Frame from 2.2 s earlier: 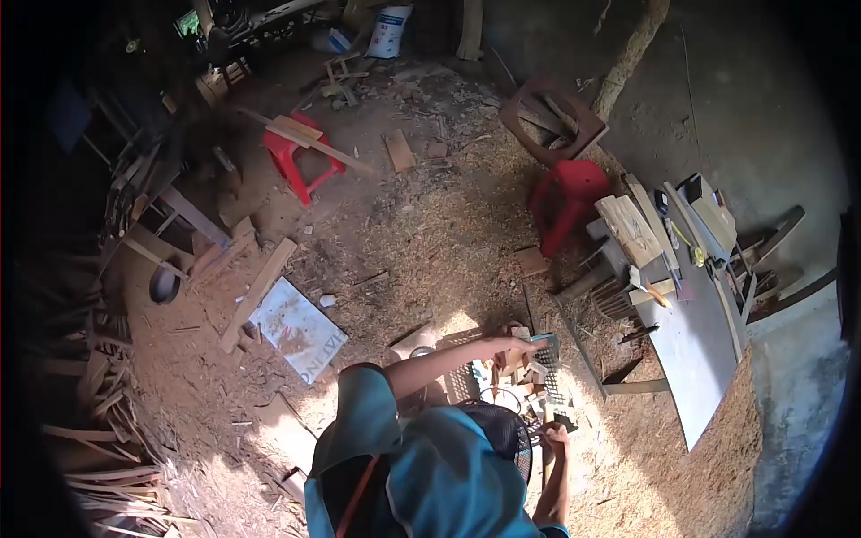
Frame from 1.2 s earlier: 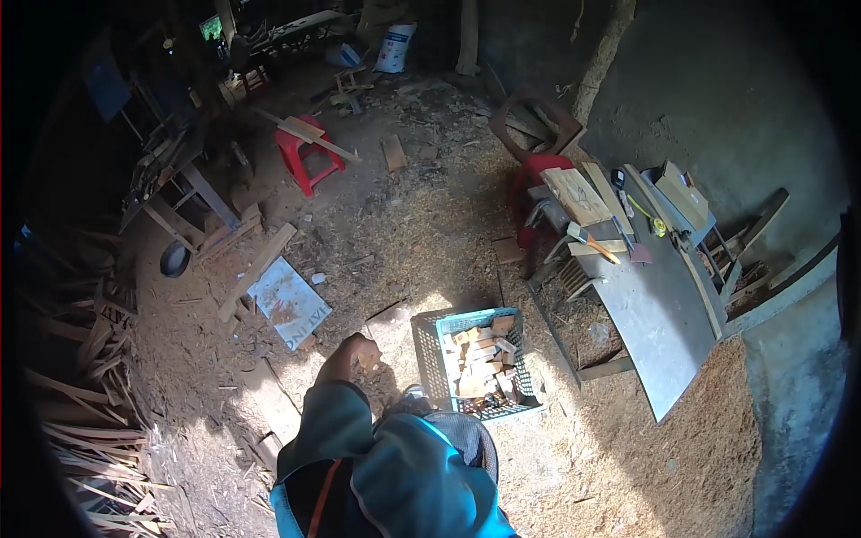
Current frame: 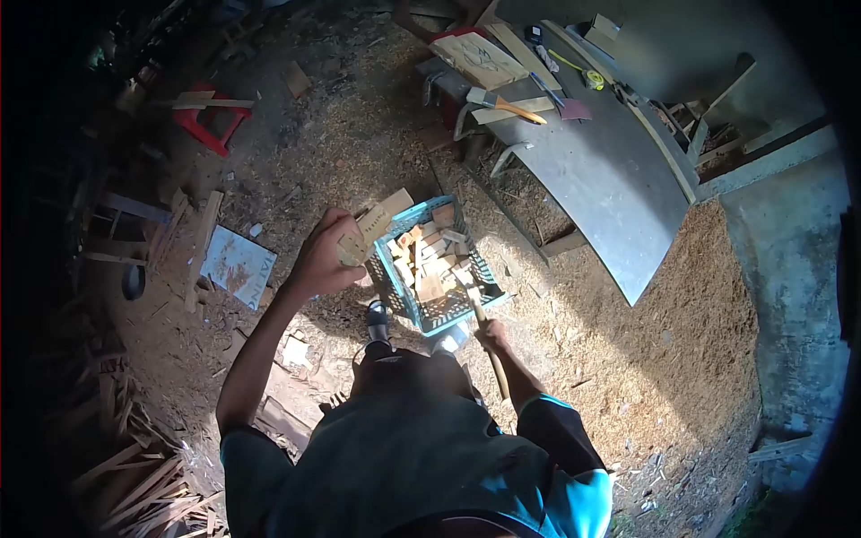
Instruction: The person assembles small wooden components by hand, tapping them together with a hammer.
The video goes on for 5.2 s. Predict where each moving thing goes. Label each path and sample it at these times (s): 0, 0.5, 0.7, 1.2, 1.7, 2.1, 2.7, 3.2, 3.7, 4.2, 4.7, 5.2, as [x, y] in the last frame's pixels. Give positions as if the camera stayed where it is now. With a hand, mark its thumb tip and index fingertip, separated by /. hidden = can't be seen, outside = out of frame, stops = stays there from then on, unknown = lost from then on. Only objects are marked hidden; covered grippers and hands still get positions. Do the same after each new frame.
claw hammer with wooden handle: [487, 336] [522, 398] [499, 362] [459, 301] [463, 287] [656, 244] [645, 264] [503, 376] [822, 207] [522, 387] [505, 353] [466, 267]
wooden block assembly: [374, 226] [380, 253] [389, 252] [387, 262] [393, 254] [392, 230] [388, 202] [376, 275] [388, 219] [362, 241] [354, 278] [385, 277]
left hand: [356, 264]/[355, 236] [369, 290]/[365, 262] [378, 288]/[374, 260] [380, 291]/[375, 264] [387, 279]/[379, 254] [387, 260]/[383, 238] [379, 232]/[378, 206] [359, 283]/[360, 269] [381, 223]/[378, 217] [344, 240]/[340, 237] [289, 268]/[301, 270] [314, 259]/[330, 260]
right hand: [477, 333]/[482, 334] [511, 404]/[511, 408] [494, 361]/[493, 357] [454, 309]/[451, 296] [457, 298]/[458, 284] [581, 223]/[594, 222] [537, 233]/[548, 210] [493, 370]/[497, 373] unknown

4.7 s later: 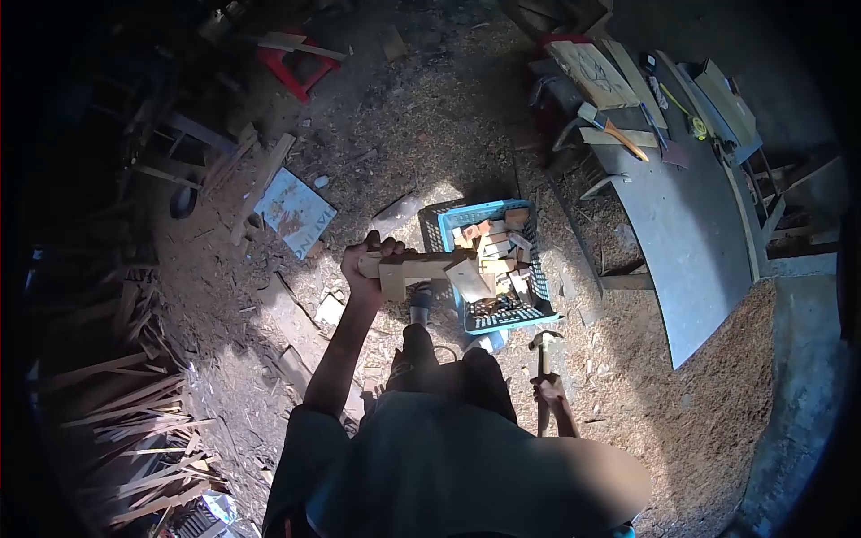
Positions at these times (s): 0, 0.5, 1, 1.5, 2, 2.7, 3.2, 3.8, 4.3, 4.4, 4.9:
claw hammer with wooden handle: [543, 379] [552, 299] [557, 291] [517, 324] [580, 325] [751, 315] [527, 360] [536, 315] [754, 288] [809, 264] [578, 415]
wooden block assembly: [428, 273] [468, 287] [494, 275] [472, 253] [492, 169] [454, 141] [451, 148] [429, 138] [474, 171] [486, 169] [428, 120]
left hand: [360, 244]/[373, 249] [396, 248]/[413, 253] [448, 272]/[455, 263] [466, 243]/[459, 229] [495, 153]/[486, 144] [432, 123]/[419, 120] [415, 127]/[408, 122] [379, 125]/[390, 130] [415, 135]/[421, 142] [433, 130]/[438, 136] [355, 103]/[363, 104]
right hand: [533, 378]/[534, 383] [538, 303]/[539, 287] [538, 267]/[551, 261] [515, 284]/[505, 295] unknown

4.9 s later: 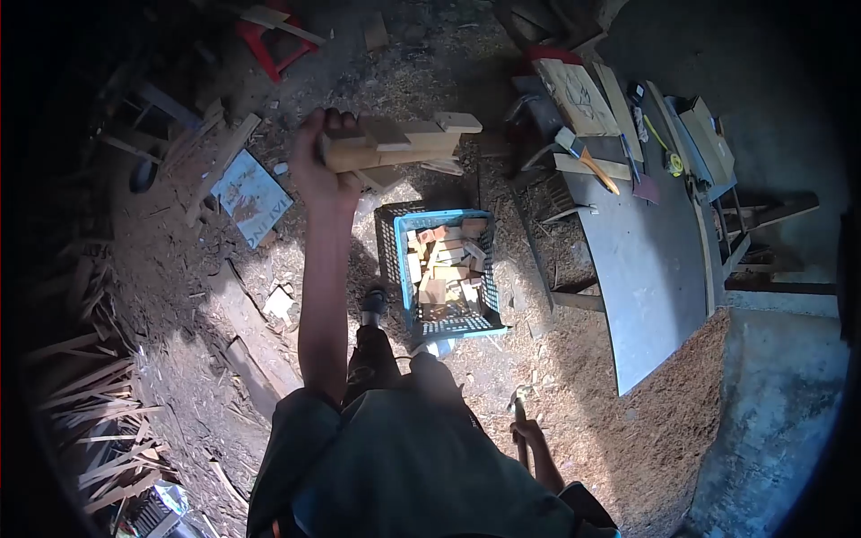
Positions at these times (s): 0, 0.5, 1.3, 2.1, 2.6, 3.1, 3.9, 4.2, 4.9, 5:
claw hammer with wooden handle: [522, 430] [500, 424] [568, 474] [627, 453] [614, 442] [619, 453] [527, 429] [570, 458] [689, 521] [696, 510]
wooden block assembly: [397, 145] [588, 263] [652, 380] [645, 388] [650, 381] [647, 376] [647, 383] [651, 390] [646, 381] [645, 382]
left hand: [319, 118]/[328, 120] [557, 216]/[562, 224] [655, 359]/[657, 357] [647, 387]/[651, 373] [640, 382]/[651, 369] [638, 375]/[649, 366] [642, 380]/[647, 377] [645, 386]/[648, 379] [638, 380]/[645, 373] [638, 380]/[644, 372]
right hand: [509, 425]/[510, 429] [485, 425]/[484, 429] [574, 469]/[571, 471] [634, 445]/[630, 449] [622, 435]/[618, 438] [622, 434]/[618, 435] [541, 419]/[538, 421] [575, 453]/[573, 454] [697, 507]/[695, 507] [702, 508]/[703, 503]

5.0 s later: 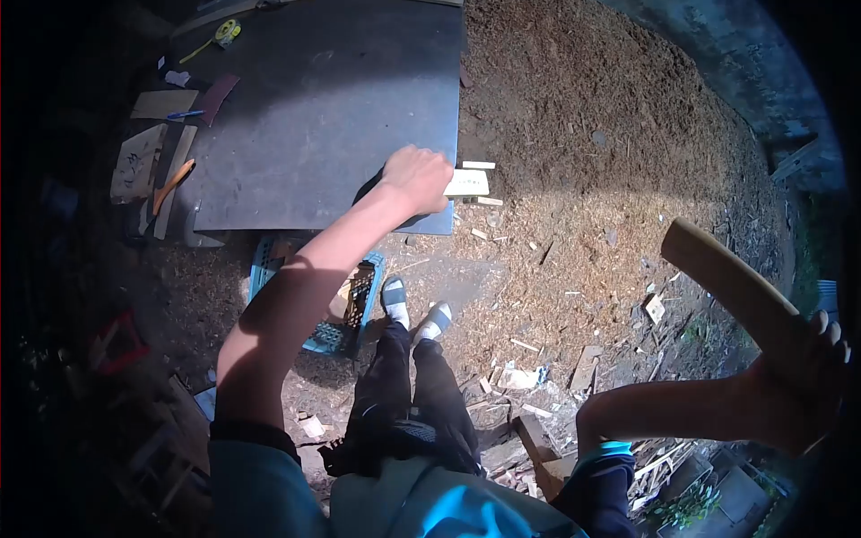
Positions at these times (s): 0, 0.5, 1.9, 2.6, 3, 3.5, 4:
claw hammer with wooden handle: [767, 309] [554, 363] [422, 147] stops
wooden block assembly: [451, 182] [465, 181] [332, 199] [259, 361] [293, 359] [353, 410] [341, 414]
left hand: [432, 198]/[433, 177] [451, 197]/[452, 170] [225, 221]/[255, 165] [132, 398]/[190, 380] [140, 389]/[174, 358] [347, 477]/[257, 485] [334, 467]/[296, 459]
right hand: [773, 330]/[769, 298] [548, 347]/[548, 351] [410, 201]/[366, 137] [329, 362]/[339, 296] [322, 347]/[318, 314] [400, 399]/[383, 358] [389, 411]/[376, 380]

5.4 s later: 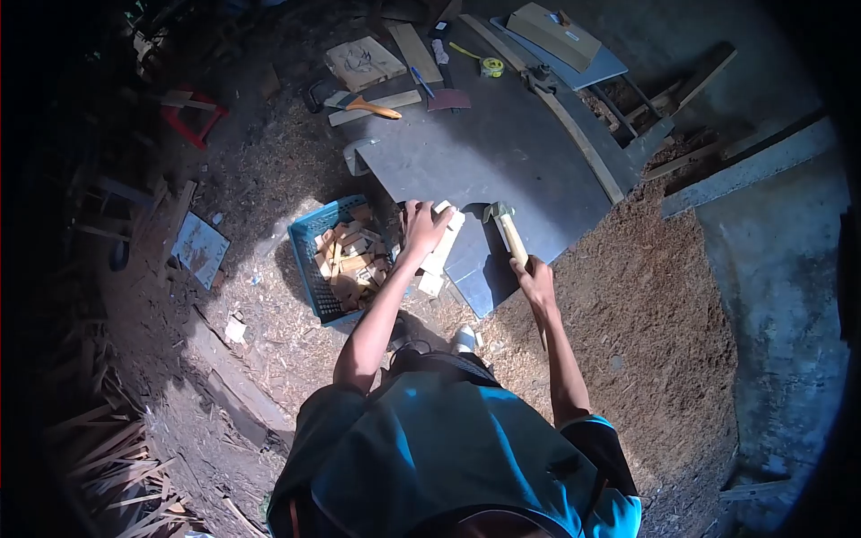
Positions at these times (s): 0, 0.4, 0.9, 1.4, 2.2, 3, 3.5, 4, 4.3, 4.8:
claw hammer with wooden handle: [521, 258] [514, 261] [485, 246] [504, 258] [519, 302] [516, 309] [433, 342] [382, 335] [388, 320] [412, 349]
wooden block assembly: [436, 245] [441, 245] [439, 243] [438, 249] [446, 252] [377, 325] [359, 319] [361, 324] [350, 323] [345, 322]
left hand: [455, 214]/[431, 206] [452, 264]/[437, 252] [450, 258]/[439, 252] [443, 253]/[418, 244] [444, 232]/[432, 221] [369, 330]/[374, 335] [358, 332]/[360, 328] [361, 336]/[361, 337] [355, 336]/[350, 336] [354, 334]/[345, 333]
right hand: [514, 260]/[524, 268] [496, 248]/[503, 241] [464, 238]/[470, 222] [478, 241]/[488, 239] [503, 297]/[507, 283] [504, 308]/[507, 305] [424, 351]/[431, 347] [380, 341]/[385, 340] [379, 328]/[383, 328] [407, 356]/[409, 357]

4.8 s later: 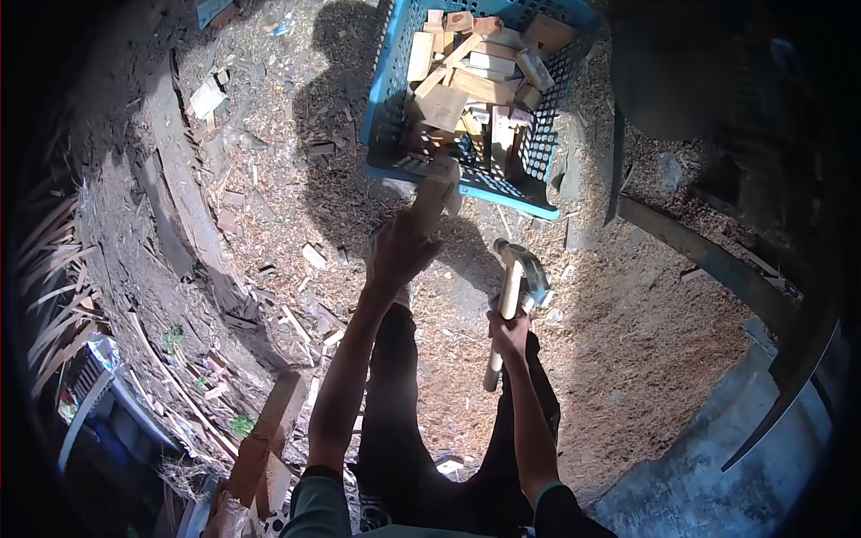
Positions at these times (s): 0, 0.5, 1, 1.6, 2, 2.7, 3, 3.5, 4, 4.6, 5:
claw hammer with wooden handle: [507, 309] [624, 521] [724, 533] hidden hidden [745, 509] hidden hidden hidden [754, 486] [779, 482]
wooden block assembly: [432, 199] [639, 528] hidden hidden hidden hidden [796, 461] [777, 435] [785, 439] [796, 348] [800, 361]
left hand: [438, 239]/[415, 218] outside/[684, 479] unknown
right hand: [492, 315]/[495, 318] [600, 531]/[605, 528] outside unknown

